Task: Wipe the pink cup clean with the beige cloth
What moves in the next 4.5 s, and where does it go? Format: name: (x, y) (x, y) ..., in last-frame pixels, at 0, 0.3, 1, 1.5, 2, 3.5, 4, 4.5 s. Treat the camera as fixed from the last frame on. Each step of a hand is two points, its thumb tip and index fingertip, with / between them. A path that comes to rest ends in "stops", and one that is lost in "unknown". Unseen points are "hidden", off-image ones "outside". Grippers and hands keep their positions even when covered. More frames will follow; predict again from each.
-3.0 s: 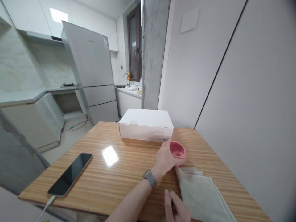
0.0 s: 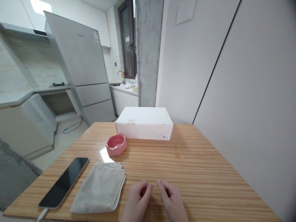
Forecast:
pink cup: (117, 145) (117, 145) (117, 145) (117, 145) (117, 145) (116, 145) (137, 142) (147, 144)
left hand: (152, 184)/(146, 197) (152, 184)/(146, 198) (152, 186)/(147, 199) (153, 186)/(148, 200) (153, 187)/(148, 201) (119, 146)/(113, 136) (140, 145)/(135, 135) (150, 150)/(146, 135)

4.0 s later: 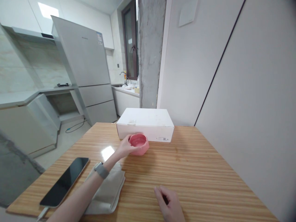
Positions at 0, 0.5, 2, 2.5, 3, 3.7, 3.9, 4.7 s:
pink cup: (138, 144) (148, 146) (147, 147) (147, 147) (148, 146) (151, 156) (147, 163) (147, 162)
beige cloth: (103, 191) (103, 191) (120, 176) (163, 195) (183, 154) (162, 161) (156, 168) (156, 165)
left hand: (141, 147)/(136, 136) (151, 152)/(147, 137) (115, 192)/(120, 183) (154, 179)/(158, 181) (154, 153)/(146, 139) (147, 144)/(157, 147) (151, 148)/(158, 158) (149, 149)/(157, 155)
right hand: (155, 188)/(162, 204) (155, 189)/(162, 204) (154, 182)/(148, 193) (169, 186)/(160, 195) (181, 153)/(184, 148) (163, 177)/(154, 161) (160, 189)/(149, 171) (157, 181)/(147, 166)

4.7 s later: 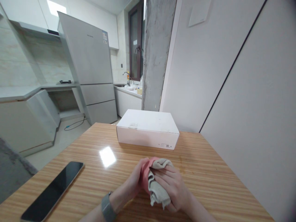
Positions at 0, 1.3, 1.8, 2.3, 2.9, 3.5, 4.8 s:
pink cup: (148, 174) (145, 186) (146, 176) (150, 162) (151, 165) (147, 176) (153, 164)
beige cloth: (159, 182) (157, 189) (157, 179) (160, 168) (159, 175) (158, 182) (164, 169)
left hand: (150, 159)/(159, 166) (152, 161)/(158, 173) (151, 157)/(154, 164) (149, 152)/(159, 157) (152, 156)/(153, 163) (152, 156)/(159, 166) (152, 158)/(161, 161)
right hand: (160, 199)/(148, 180) (154, 206)/(146, 194) (155, 192)/(149, 184) (156, 181)/(149, 168) (156, 187)/(148, 174) (156, 195)/(147, 181) (160, 182)/(152, 170)

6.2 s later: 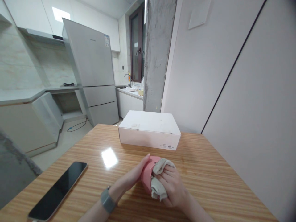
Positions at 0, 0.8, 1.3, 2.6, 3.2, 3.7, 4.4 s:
pink cup: (149, 173) (151, 169) (148, 171) (148, 164) (151, 163) (151, 164) (146, 172)
beige cloth: (161, 179) (160, 176) (156, 179) (156, 169) (158, 170) (157, 171) (153, 183)
left hand: (151, 154)/(161, 163) (150, 153)/(163, 163) (151, 154)/(155, 161) (148, 151)/(159, 157) (150, 154)/(160, 157) (150, 153)/(159, 158) (149, 154)/(150, 159)
right hand: (158, 192)/(149, 178) (158, 190)/(150, 177) (154, 191)/(145, 180) (151, 181)/(146, 171) (155, 180)/(148, 170) (154, 183)/(148, 174) (148, 197)/(143, 183)

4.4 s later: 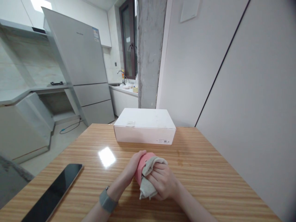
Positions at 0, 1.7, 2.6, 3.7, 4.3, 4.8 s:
pink cup: (143, 168) (148, 157) (152, 168) (154, 163) (156, 160) (153, 155)
beige cloth: (151, 177) (164, 149) (163, 155) (165, 152) (169, 150) (168, 152)
left hand: (146, 150)/(147, 155) (146, 147)/(149, 145) (144, 148)/(154, 154) (146, 150)/(156, 153) (146, 150)/(157, 154) (146, 150)/(153, 149)
right hand: (146, 191)/(141, 178) (169, 145)/(165, 144) (162, 150)/(155, 152) (165, 148)/(161, 146) (168, 143)/(161, 145) (168, 148)/(162, 145)

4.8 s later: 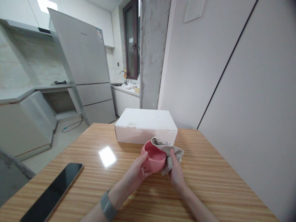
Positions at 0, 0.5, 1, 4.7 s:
pink cup: (154, 157) (156, 163) (155, 164) (157, 168)
left hand: (147, 151)/(154, 150) (147, 151)/(155, 155) (144, 149)/(157, 159) (148, 155)/(154, 161)

